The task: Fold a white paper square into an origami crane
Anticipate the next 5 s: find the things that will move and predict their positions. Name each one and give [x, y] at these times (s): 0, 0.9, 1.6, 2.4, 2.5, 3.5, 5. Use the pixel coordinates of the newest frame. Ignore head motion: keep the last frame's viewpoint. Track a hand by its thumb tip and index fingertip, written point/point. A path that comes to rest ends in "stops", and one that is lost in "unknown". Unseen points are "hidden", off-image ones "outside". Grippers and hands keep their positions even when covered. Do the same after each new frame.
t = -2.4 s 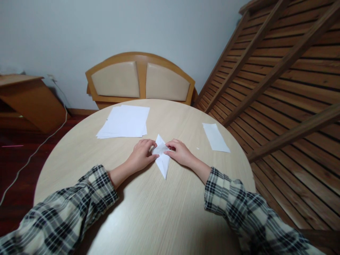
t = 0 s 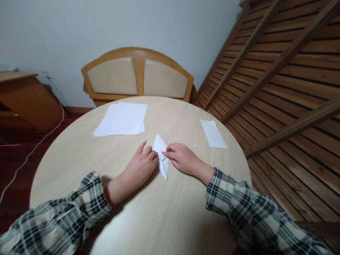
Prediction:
folded white origami paper: [161, 154] [160, 147] [161, 147] [161, 147] [161, 147] [162, 151] [163, 151]
left hand: [155, 160]/[157, 161] [154, 157]/[162, 150] [155, 157]/[162, 151] [155, 153]/[158, 149] [152, 151]/[158, 147] [158, 153]/[160, 145] [161, 156]/[162, 147]
right hand: [169, 157]/[162, 156] [171, 153]/[163, 147] [168, 151]/[163, 145] [170, 150]/[161, 146] [170, 150]/[162, 146] [168, 146]/[164, 145] [172, 151]/[168, 153]

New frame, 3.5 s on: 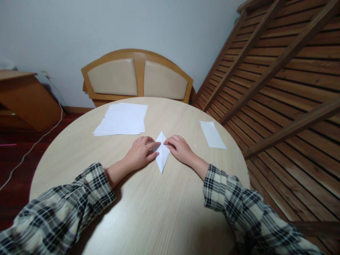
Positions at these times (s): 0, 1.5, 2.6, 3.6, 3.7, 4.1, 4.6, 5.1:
left hand: [157, 153]/[160, 145] [161, 156]/[162, 147] [147, 148]/[154, 150] [153, 159]/[154, 153] [153, 159]/[154, 153] [153, 157]/[153, 153] [154, 156]/[154, 153] [152, 153]/[154, 152]
right hand: [168, 146]/[164, 144] [172, 151]/[168, 153] [176, 148]/[168, 150] [169, 156]/[168, 153] [168, 156]/[168, 153] [169, 155]/[168, 153] stops

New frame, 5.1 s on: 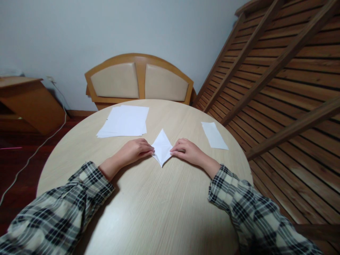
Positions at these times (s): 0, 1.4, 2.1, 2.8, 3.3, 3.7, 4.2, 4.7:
folded white origami paper: [162, 148] [166, 150] [163, 150] [164, 152] [162, 152] [164, 153] [167, 153] [170, 154]
left hand: [154, 154]/[156, 153] [154, 145]/[154, 146] [155, 144]/[151, 151] [156, 144]/[151, 152] [157, 142]/[157, 148] [160, 143]/[159, 149] [155, 138]/[159, 149] [159, 149]/[161, 154]
right hand: [171, 153]/[170, 154] [170, 146]/[171, 150] [169, 145]/[169, 150] [168, 140]/[169, 149] [167, 141]/[169, 151] [165, 141]/[163, 141] [168, 138]/[167, 142] [170, 138]/[169, 142]

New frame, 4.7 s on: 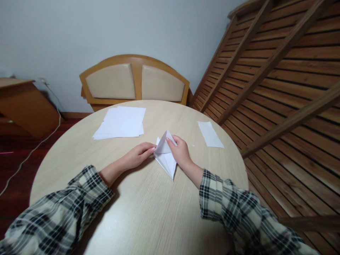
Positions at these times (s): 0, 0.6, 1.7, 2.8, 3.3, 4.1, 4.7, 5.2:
left hand: [156, 149]/[158, 155] [157, 151]/[159, 153] [162, 152]/[155, 154] [160, 153]/[155, 155] [163, 162]/[155, 155] [166, 171]/[161, 138] [169, 176]/[162, 137] [155, 155]/[154, 151]
right hand: [167, 138]/[166, 142] [166, 138]/[165, 142] [164, 139]/[162, 141] [161, 158]/[158, 143] stops

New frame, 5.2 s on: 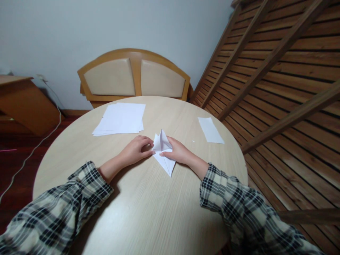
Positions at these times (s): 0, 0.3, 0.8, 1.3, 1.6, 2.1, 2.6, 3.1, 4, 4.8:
folded white origami paper: [165, 152] [165, 153] [165, 152] [163, 151] [163, 151] [163, 151] [164, 152] [160, 145] [161, 148] [160, 148]
left hand: [155, 151]/[154, 148] [156, 150]/[156, 149] [155, 147]/[154, 151] [155, 141]/[154, 145] [155, 141]/[154, 146] [154, 142]/[152, 147] [155, 142]/[153, 146] [156, 135]/[154, 139] stops
right hand: [160, 155]/[158, 139] [160, 155]/[159, 140] [158, 147]/[161, 144] [157, 147]/[159, 144] [161, 140]/[160, 144] [161, 140]/[160, 142] [160, 143]/[160, 142] [158, 138]/[158, 136] [156, 141]/[156, 140] [155, 141]/[155, 141]

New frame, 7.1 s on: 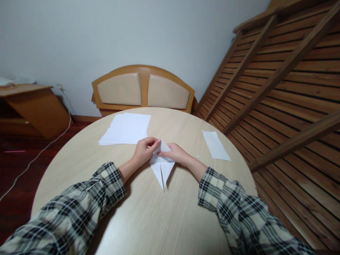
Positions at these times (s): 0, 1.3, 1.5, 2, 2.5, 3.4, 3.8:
left hand: [159, 142]/[159, 146] [159, 149]/[155, 154] [159, 149]/[155, 155] [159, 147]/[157, 152] [159, 145]/[158, 149] [159, 141]/[158, 147] [158, 148]/[156, 153]

